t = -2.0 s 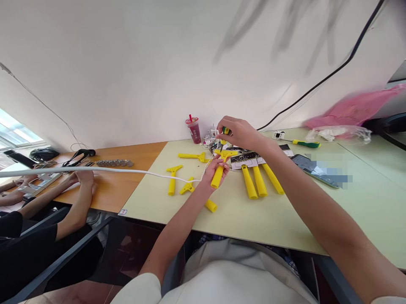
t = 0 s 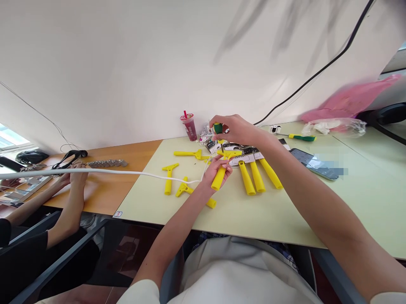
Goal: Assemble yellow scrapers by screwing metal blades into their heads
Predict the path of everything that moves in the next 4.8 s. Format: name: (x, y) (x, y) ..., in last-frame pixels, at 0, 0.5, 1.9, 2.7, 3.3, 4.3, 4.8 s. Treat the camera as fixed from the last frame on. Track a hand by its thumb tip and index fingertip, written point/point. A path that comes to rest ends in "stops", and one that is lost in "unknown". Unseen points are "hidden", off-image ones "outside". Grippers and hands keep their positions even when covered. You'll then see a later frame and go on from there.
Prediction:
green and yellow screwdriver: (218, 130) (220, 122) (219, 144) (227, 127) (225, 131) (226, 127) (220, 129)
yellow scraper: (221, 172) (213, 167) (190, 159) (202, 168) stops
left hand: (229, 162)/(220, 156) (220, 155)/(211, 149) (195, 151)/(186, 140) (209, 159)/(203, 154) (213, 160)/(208, 154) (211, 158)/(205, 153) (211, 159)/(205, 154)
right hand: (214, 138)/(211, 131) (211, 131)/(213, 123) (214, 152)/(219, 150) (218, 134)/(223, 133) (217, 137)/(220, 136) (217, 133)/(222, 132) (218, 134)/(214, 129)

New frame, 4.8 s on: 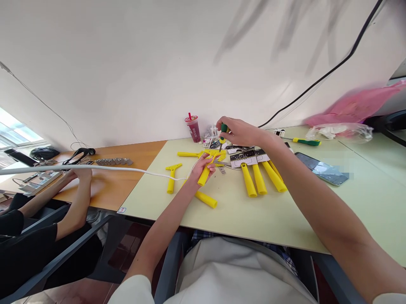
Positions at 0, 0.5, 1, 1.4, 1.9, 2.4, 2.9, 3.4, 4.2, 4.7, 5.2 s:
green and yellow screwdriver: (223, 131) (225, 130) (222, 129) (221, 131) (222, 131) (223, 131) (221, 132) (216, 137) (225, 130) (229, 122) (246, 124)
yellow scraper: (207, 170) (208, 170) (209, 172) (208, 172) (209, 172) (209, 172) (208, 172) (207, 172) (209, 171) (207, 170) (205, 148)
left hand: (214, 160)/(208, 155) (215, 160)/(209, 154) (216, 160)/(209, 155) (216, 158)/(208, 155) (217, 159)/(210, 155) (217, 159)/(209, 155) (216, 159)/(208, 156) (215, 159)/(209, 154) (217, 160)/(209, 155) (214, 155)/(206, 152) (211, 144)/(203, 137)
right hand: (221, 136)/(217, 131) (219, 135)/(219, 130) (217, 135)/(216, 130) (217, 135)/(213, 131) (216, 136)/(217, 132) (216, 137)/(216, 133) (216, 138)/(216, 134) (213, 142)/(210, 137) (209, 135)/(221, 129) (212, 120)/(223, 118) (236, 128)/(243, 127)

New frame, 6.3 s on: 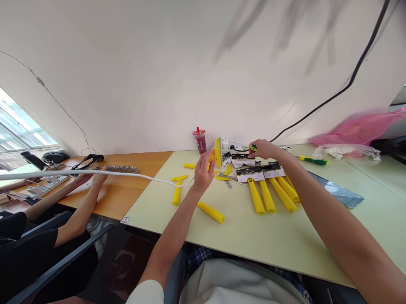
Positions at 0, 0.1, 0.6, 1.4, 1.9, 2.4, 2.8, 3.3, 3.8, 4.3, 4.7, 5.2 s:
green and yellow screwdriver: (253, 148) (253, 146) (244, 155) (237, 158) (233, 159) (236, 151) (238, 152) (240, 147) (240, 150) (247, 142) stops
yellow scraper: (216, 155) (213, 154) (210, 157) (208, 157) (206, 155) (222, 161) (222, 165) (227, 167) (226, 182) (230, 180) (223, 175) (225, 181)
black and white cardboard sleeve: hidden hidden hidden (231, 164) (230, 167) (233, 173) (233, 172) (229, 172) (230, 172) (229, 157) (224, 153) (231, 156)
left hand: (213, 162)/(215, 150) (212, 162)/(212, 149) (213, 160)/(214, 158) (210, 154)/(212, 151) (205, 151)/(208, 149) (221, 159)/(221, 157) (220, 161)/(219, 156) (231, 169)/(227, 160) (232, 169)/(228, 165) (223, 162)/(226, 160) (225, 158)/(222, 156) (230, 161)/(226, 159)
right hand: (248, 158)/(252, 155) (247, 156)/(251, 153) (244, 164)/(244, 162) (234, 163)/(234, 161) (230, 166)/(233, 165) (233, 158)/(235, 158) (231, 162)/(232, 160) (227, 158)/(233, 156) (226, 163)/(233, 158) (234, 154)/(236, 151) (228, 144)/(239, 150) (233, 153)/(234, 148)

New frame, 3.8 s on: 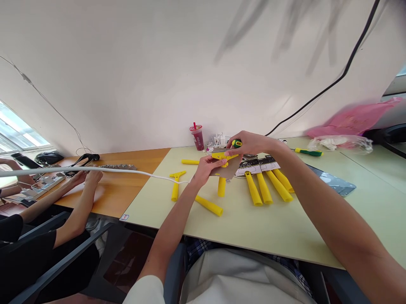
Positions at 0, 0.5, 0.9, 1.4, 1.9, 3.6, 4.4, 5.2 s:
green and yellow screwdriver: (237, 144) (243, 135) (244, 131) (244, 133) (245, 138) hidden (244, 187) (277, 174)
yellow scraper: (223, 175) (226, 172) (219, 168) (222, 174) (230, 180) (252, 196) stops
yellow scraper: (206, 203) (206, 203) (206, 203) (206, 203) (206, 203) (206, 203) (206, 203) (255, 163)
black and white cardboard sleeve: (227, 166) (225, 151) (221, 147) (228, 150) (235, 159) (239, 172) stops
small yellow clamp plate: hidden hidden hidden hidden hidden (226, 164) (226, 164) (221, 176)
left hand: (229, 162)/(226, 160) (219, 156)/(223, 154) (222, 152)/(219, 151) (227, 154)/(223, 153) (235, 162)/(232, 165) (223, 173)/(224, 171) (210, 182)/(215, 176) (217, 180)/(219, 174)
right hand: (223, 157)/(230, 152) (231, 148)/(233, 145) (224, 138)/(235, 143) (230, 146)/(231, 142) (234, 153)/(243, 151) (227, 263)/(217, 265) (238, 188)/(240, 189) (258, 161)/(259, 165)

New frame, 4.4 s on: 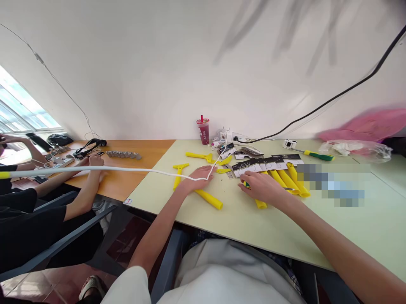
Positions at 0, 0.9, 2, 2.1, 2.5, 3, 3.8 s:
green and yellow screwdriver: (246, 184) (283, 174) (277, 190) (274, 189) (269, 194) (271, 195) (272, 198)
yellow scraper: (206, 196) (262, 160) (257, 163) (256, 163) (251, 171) (250, 172) (251, 175)
small yellow clamp plate: (223, 171) (223, 171) (222, 166) (229, 163) (230, 169) (229, 161) (228, 160)
left hand: (212, 176)/(218, 171) (220, 174)/(222, 169) (225, 163)/(225, 163) (230, 163)/(227, 163) (235, 160)/(231, 167) (227, 156)/(221, 160) (229, 158)/(224, 158)
right hand: (239, 185)/(242, 185) (264, 159)/(265, 163) (260, 162)/(257, 166) (257, 162)/(256, 164) (246, 167)/(246, 171) (246, 167)/(244, 175) (243, 172)/(243, 179)

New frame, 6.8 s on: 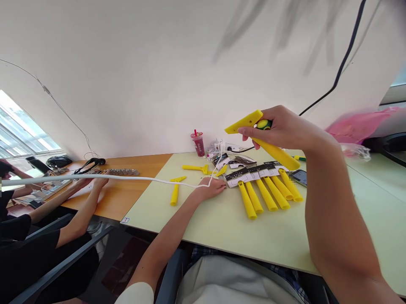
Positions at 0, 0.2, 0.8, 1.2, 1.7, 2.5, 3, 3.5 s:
green and yellow screwdriver: (263, 125) (256, 130) (243, 140) (241, 144) (244, 148) (266, 131) (268, 127) (263, 128)
yellow scraper: (265, 144) (260, 148) (250, 154) (250, 158) (253, 159) (271, 146) (264, 143) (259, 143)
metal scraper blade: hidden hidden (218, 183) hidden hidden (234, 168) (240, 113) (241, 121)
left hand: (224, 187)/(226, 187) (227, 190)/(225, 184) (218, 187)/(221, 179) (214, 183)/(213, 183) (214, 182)/(210, 185) (243, 165)/(234, 173) (240, 112)/(236, 119) (239, 121)/(238, 127)
right hand: (236, 133)/(246, 139) (230, 136)/(241, 143) (223, 150)/(239, 151) (226, 156)/(238, 155) (233, 161)/(245, 159) (248, 139)/(257, 141) (243, 134)/(249, 141) (239, 136)/(247, 142)

